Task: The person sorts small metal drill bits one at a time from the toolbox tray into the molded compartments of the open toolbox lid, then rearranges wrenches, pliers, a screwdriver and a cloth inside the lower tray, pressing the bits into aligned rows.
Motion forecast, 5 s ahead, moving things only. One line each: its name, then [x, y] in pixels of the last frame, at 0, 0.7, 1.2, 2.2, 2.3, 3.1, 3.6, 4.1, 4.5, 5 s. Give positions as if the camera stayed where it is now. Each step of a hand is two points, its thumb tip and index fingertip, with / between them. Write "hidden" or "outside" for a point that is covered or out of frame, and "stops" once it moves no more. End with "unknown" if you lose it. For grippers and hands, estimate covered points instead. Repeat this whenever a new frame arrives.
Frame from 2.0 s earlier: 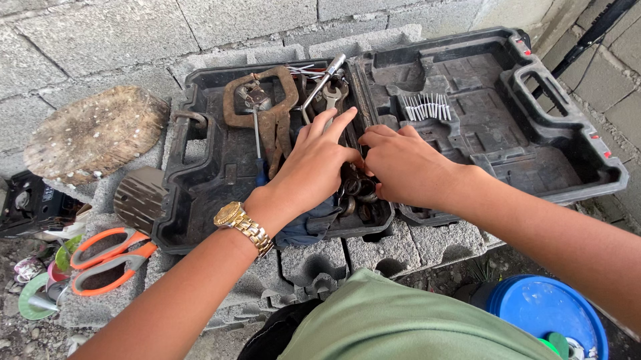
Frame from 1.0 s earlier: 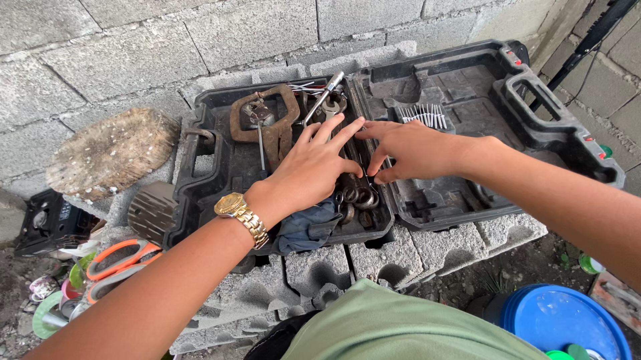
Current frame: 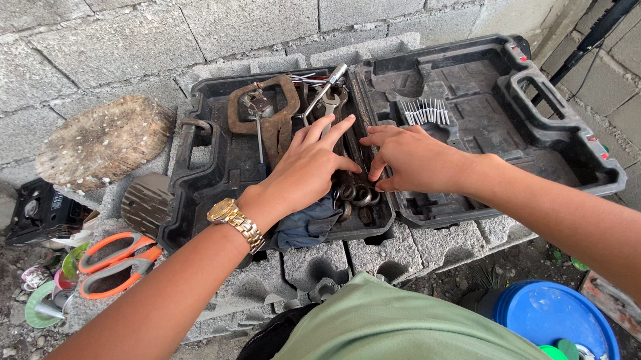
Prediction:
silver combination wrench: [330, 109] [330, 109] [323, 138] [251, 125] [250, 130] [252, 155] stops
flat metal strip with ring end: hidden hidden hidden hidden hidden hidden hidden [401, 133] [462, 130] [479, 110]
left hand: [325, 176]/[356, 173] [339, 190]/[329, 179] [318, 156]/[308, 155] [254, 134]/[250, 150] [255, 141]/[248, 151] [337, 199]/[326, 192] [330, 188]/[323, 184] [390, 115]/[384, 119] [433, 120]/[419, 132] [446, 134]/[442, 133]
right hand: [385, 192]/[376, 184] [379, 168]/[375, 159] [368, 161]/[366, 157] [355, 141]/[352, 138] [354, 141]/[351, 137] [388, 163]/[383, 156] [391, 168]/[386, 161] [427, 148]/[418, 151] [489, 134]/[479, 141] [494, 113]/[492, 120]

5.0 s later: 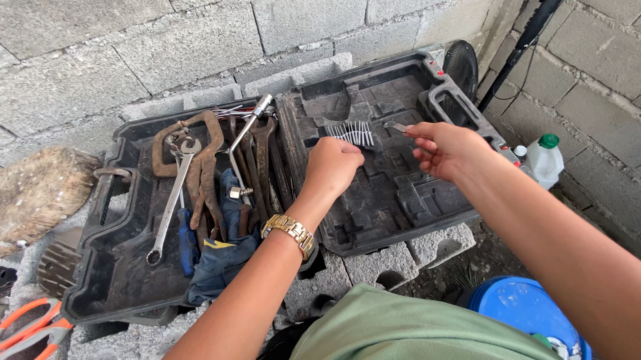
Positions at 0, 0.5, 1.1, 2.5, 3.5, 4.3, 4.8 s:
flat metal strip with ring end: [398, 127] [388, 133] [387, 134] hidden [381, 141] stops
small barbed metal fitting: [246, 191] [246, 191] [246, 191] [240, 191] [390, 126] [384, 119] [381, 123]
small metal hex nut: [235, 192] [235, 192] [235, 192] [228, 193] [332, 153] [354, 138] [360, 137]
left hand: [359, 159]/[358, 156] [358, 156]/[356, 151] [358, 160]/[357, 155] [210, 212]/[211, 191] [326, 160]/[320, 153] [360, 137]/[350, 135] [366, 137]/[356, 136]
right hand: [409, 130]/[410, 136] [395, 130]/[403, 135] [402, 135]/[400, 140] [238, 205]/[236, 187] [397, 127]/[400, 129] [386, 124]/[387, 114] [385, 125]/[386, 113]

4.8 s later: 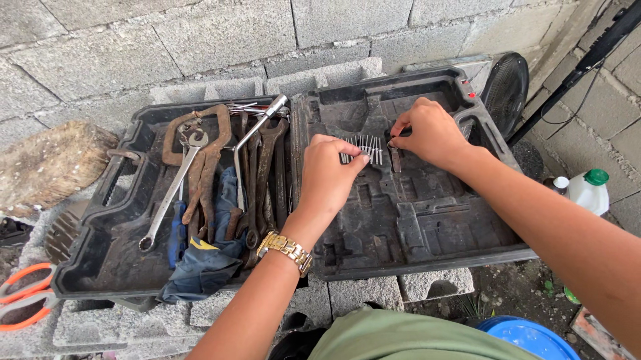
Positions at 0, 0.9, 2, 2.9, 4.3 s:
small metal hex nut: [365, 155] [372, 159] [416, 136] [405, 141] [404, 136]
left hand: [366, 159]/[357, 155] [373, 163]/[365, 160] [390, 135]/[392, 144] [360, 152]/[368, 152] [367, 157]/[376, 158]
right hand: [394, 146]/[398, 133] [401, 147]/[396, 130] [417, 148]/[416, 129] [407, 149]/[407, 135] [398, 173]/[403, 161]

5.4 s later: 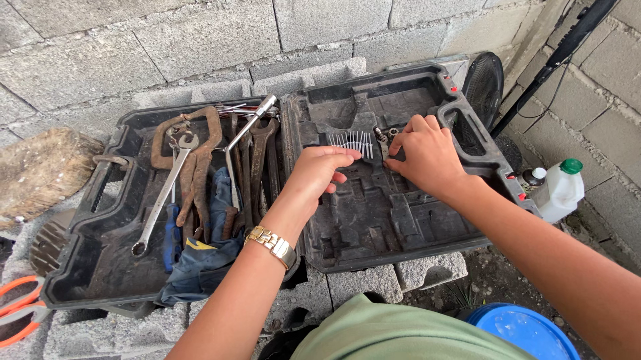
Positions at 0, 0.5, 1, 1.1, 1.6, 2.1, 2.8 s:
left hand: [349, 158]/[358, 158] [310, 171]/[320, 170] [204, 218]/[207, 211] [193, 223]/[194, 217] [227, 221]/[234, 210] [245, 216]/[251, 214] [250, 216]/[251, 216]
right hand: [389, 164]/[396, 156] [356, 166]/[359, 159] [293, 208]/[289, 198] [290, 213]/[285, 203] [278, 233]/[266, 207] [273, 224]/[269, 209] [274, 224]/[277, 205]

